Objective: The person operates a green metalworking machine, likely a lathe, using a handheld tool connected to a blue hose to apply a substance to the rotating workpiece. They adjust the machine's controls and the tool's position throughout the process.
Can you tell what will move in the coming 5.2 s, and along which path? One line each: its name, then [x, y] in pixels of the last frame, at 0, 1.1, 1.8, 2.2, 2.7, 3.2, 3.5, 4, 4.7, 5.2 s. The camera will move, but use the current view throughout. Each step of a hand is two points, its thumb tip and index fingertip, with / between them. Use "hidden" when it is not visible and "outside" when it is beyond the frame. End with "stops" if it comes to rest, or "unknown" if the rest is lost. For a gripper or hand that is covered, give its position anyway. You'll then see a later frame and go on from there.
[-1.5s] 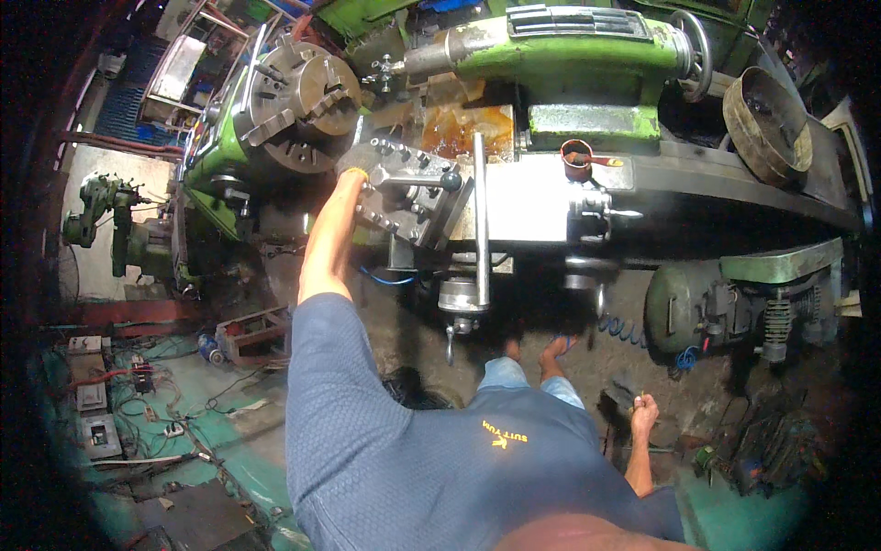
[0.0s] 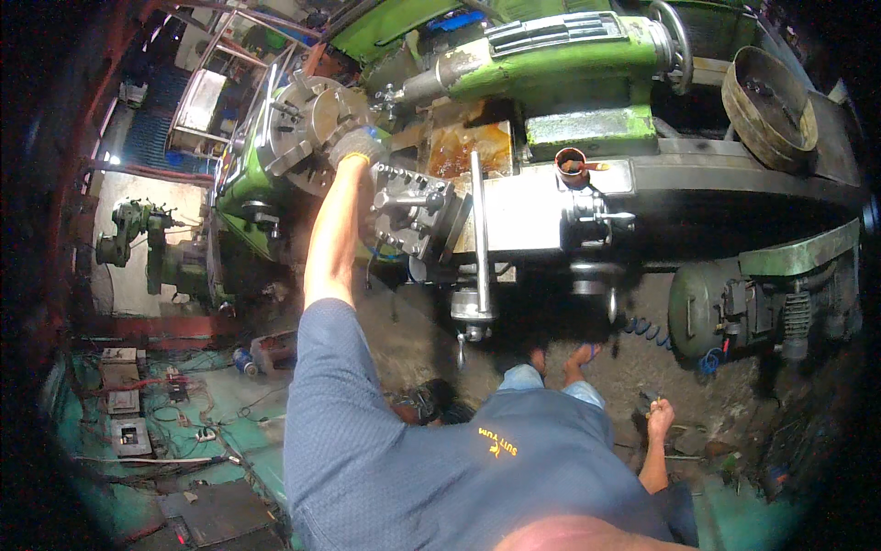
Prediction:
blue air blow gun with hose: [373, 132] [353, 123] [364, 146] [367, 150] [356, 132] [346, 116] [342, 122] [336, 124] [357, 158] [350, 172]
small dark-bristled brush: [647, 402] [644, 398] [639, 407] [640, 390] [642, 396] [645, 392] [645, 396] [644, 393] [640, 390] [615, 409]
left hand: [380, 140]/[367, 132] [358, 138]/[349, 132] [369, 160]/[357, 157] [373, 166]/[361, 162] [372, 146]/[349, 133] [358, 126]/[344, 127] [351, 136]/[340, 136] [347, 136]/[334, 139] [362, 177]/[354, 176] [356, 187]/[348, 189]
right hand: [653, 402]/[656, 406] [654, 400]/[657, 407] [650, 408]/[651, 414] [647, 401]/[650, 406] [650, 401]/[653, 405] [651, 401]/[653, 405] [651, 398]/[652, 404] [653, 396]/[653, 403] [648, 400]/[649, 405] [627, 412]/[627, 419]

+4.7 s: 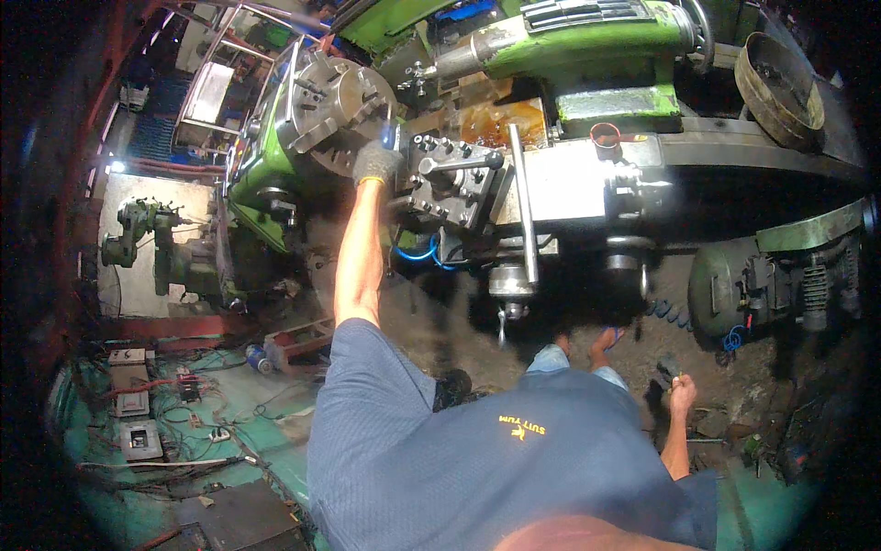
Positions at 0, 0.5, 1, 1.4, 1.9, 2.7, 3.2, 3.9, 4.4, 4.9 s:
blue air blow gun with hose: [387, 135] [380, 149] [385, 164] [360, 137] [362, 114] [364, 144] [368, 191] [387, 317] [321, 313] [383, 244]
small dark-bristled brush: [669, 369] [646, 388] [632, 403] [632, 402] [627, 405] [620, 400] [624, 413] [695, 356] [705, 302] [588, 210]
left hand: [392, 153]/[383, 153] [387, 164]/[377, 166] [389, 186]/[384, 183] [371, 156]/[363, 154] [373, 126]/[366, 128] [375, 162]/[370, 161] [386, 204]/[378, 199] [407, 313]/[401, 313] [331, 296]/[324, 295] [381, 257]/[377, 245]
right hand: [677, 379]/[678, 384] [658, 391]/[658, 398] [640, 407]/[641, 412] [643, 406]/[643, 413] [636, 409]/[638, 416] [628, 406]/[632, 411] [631, 415]/[633, 418] [698, 373]/[703, 376] [717, 306]/[718, 318] [610, 206]/[607, 197]

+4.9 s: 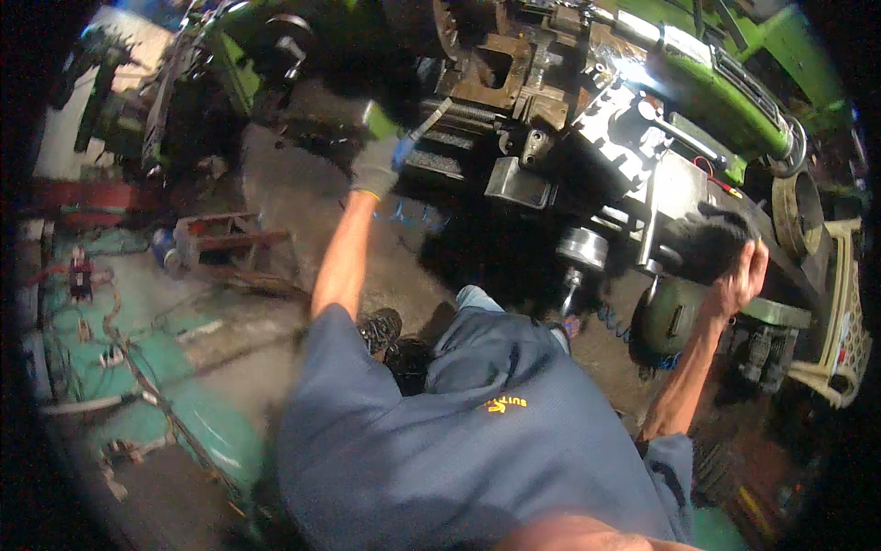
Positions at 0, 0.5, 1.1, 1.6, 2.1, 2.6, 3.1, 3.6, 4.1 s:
blue air blow gun with hose: [405, 146] [490, 122] [497, 99] [480, 80] [483, 75] [503, 73] [490, 74] [489, 78] [474, 119]
small dark-bristled brush: [727, 231] [707, 133] stops
left hand: [395, 160]/[396, 144] [479, 137]/[476, 130] [501, 114]/[489, 105] [480, 96]/[472, 91] [503, 89]/[474, 81] [509, 92]/[491, 89] [500, 87]/[486, 75] [500, 90]/[482, 90] [470, 136]/[465, 131]
right hand: [752, 241]/[746, 232] [706, 134]/[713, 135] [703, 132]/[709, 133] [701, 129]/[705, 132] [701, 134]/[706, 136] [707, 141]/[705, 143] [707, 142]/[708, 145] [703, 138]/[709, 141] [702, 135]/[706, 139]

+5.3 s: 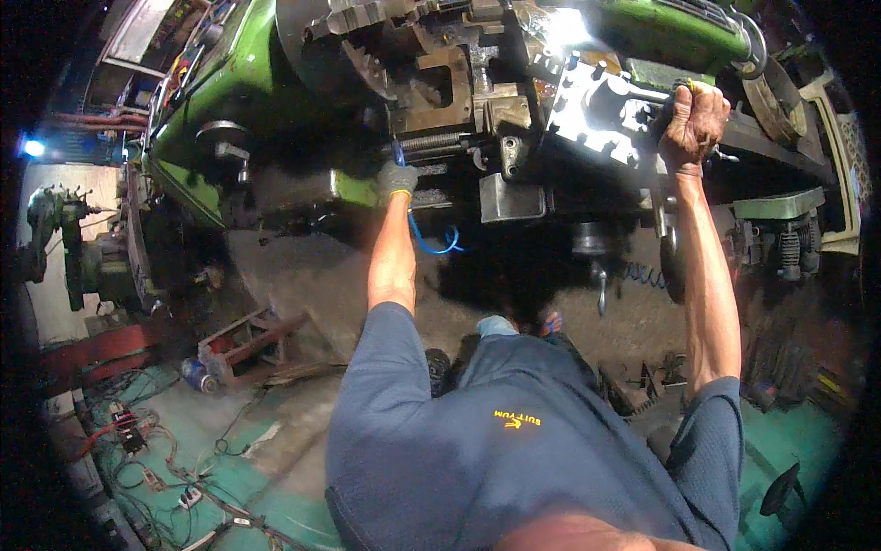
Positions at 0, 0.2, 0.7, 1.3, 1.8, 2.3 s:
blue air blow gun with hose: [399, 153] [403, 146] [414, 130] [422, 175] [408, 270] [460, 311]
small dark-bristled brush: [687, 85] [688, 86] [691, 85] [718, 151] [730, 195] [710, 323]
left hand: [411, 169]/[401, 169] [409, 165]/[402, 164] [422, 145]/[412, 147] [445, 195]/[427, 191] [430, 259]/[417, 265] [485, 314]/[469, 308]
right hand: [681, 86]/[685, 85] [682, 87]/[685, 87] [680, 86]/[687, 83] [682, 93]/[682, 94] [741, 200]/[739, 188] [713, 331]/[714, 335]

